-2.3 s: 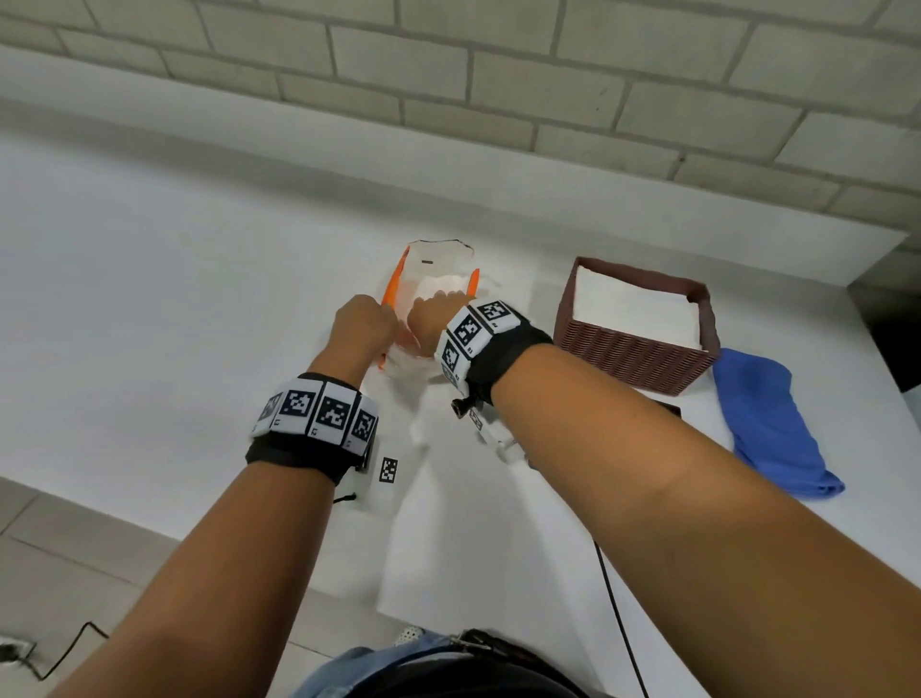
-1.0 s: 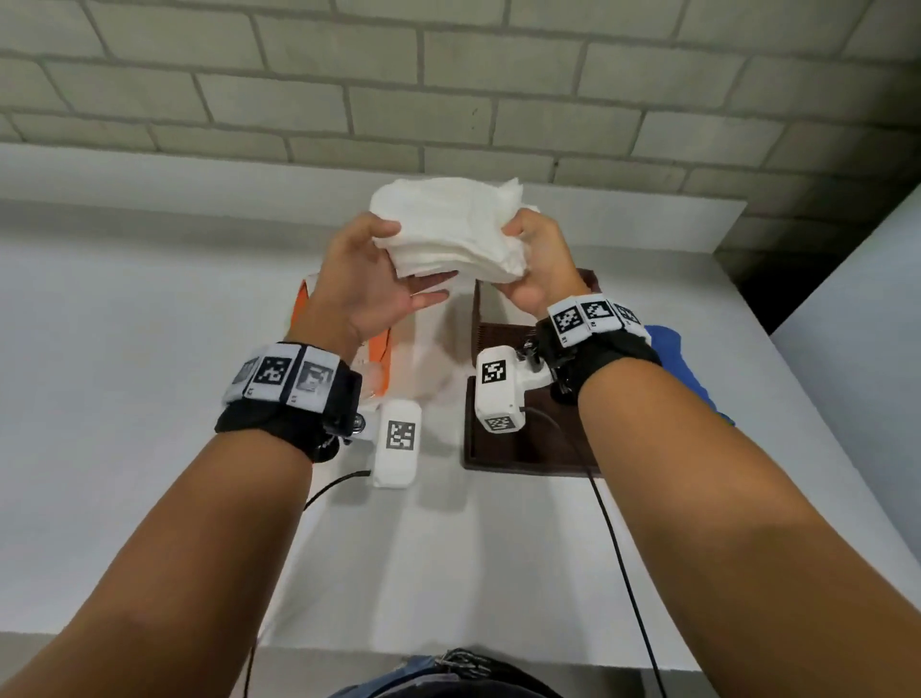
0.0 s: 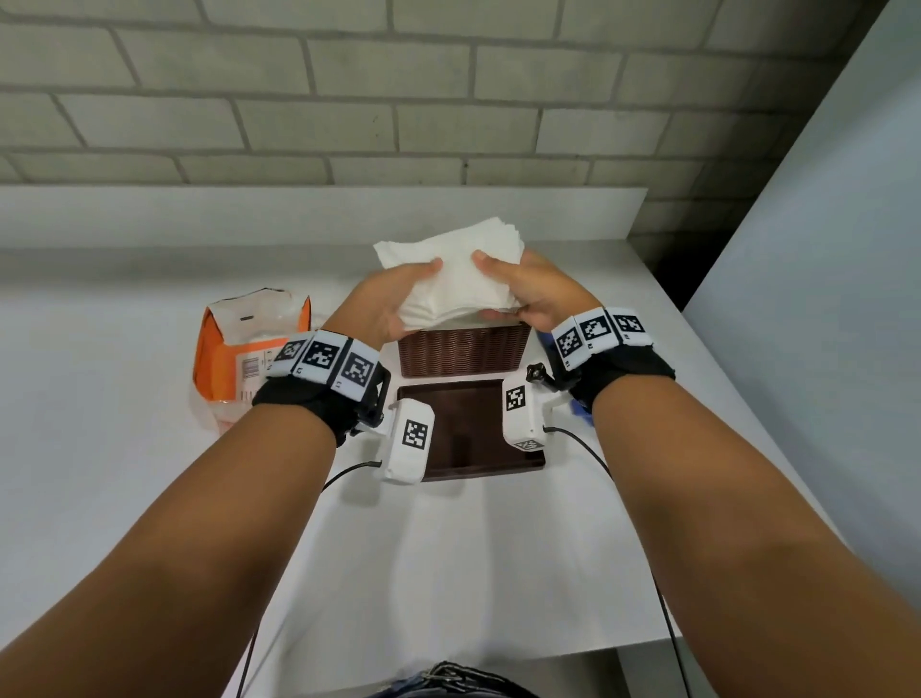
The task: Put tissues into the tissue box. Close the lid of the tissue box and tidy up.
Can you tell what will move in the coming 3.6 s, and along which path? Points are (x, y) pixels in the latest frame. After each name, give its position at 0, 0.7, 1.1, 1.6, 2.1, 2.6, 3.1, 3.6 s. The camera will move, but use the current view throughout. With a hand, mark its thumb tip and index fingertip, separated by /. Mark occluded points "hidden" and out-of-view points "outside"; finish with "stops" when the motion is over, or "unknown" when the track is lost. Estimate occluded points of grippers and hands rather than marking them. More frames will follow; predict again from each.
stack of white tissues: (452, 272) (461, 297) stops
left hand: (446, 266)/(442, 275) (429, 292)/(411, 260) (430, 294)/(407, 262) (420, 312)/(422, 316) (396, 298)/(397, 290) (302, 443)/(297, 429) unknown
right hand: (470, 260)/(470, 253) (493, 292)/(508, 269) (484, 296)/(500, 258) (475, 301)/(490, 298) (528, 277)/(527, 270) (518, 463)/(517, 429) unknown

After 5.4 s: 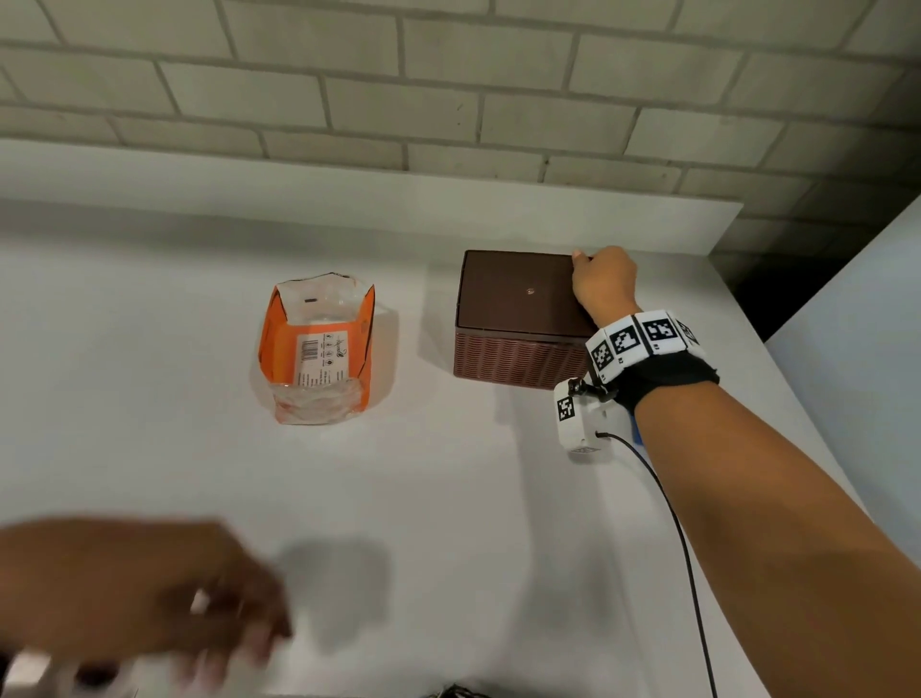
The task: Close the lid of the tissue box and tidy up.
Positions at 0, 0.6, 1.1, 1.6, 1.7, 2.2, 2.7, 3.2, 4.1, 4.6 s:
brown woven tissue box: (524, 334) (524, 334) (524, 334) (524, 334) (524, 334) (526, 339) (541, 299) (534, 317) (525, 336) (505, 334)

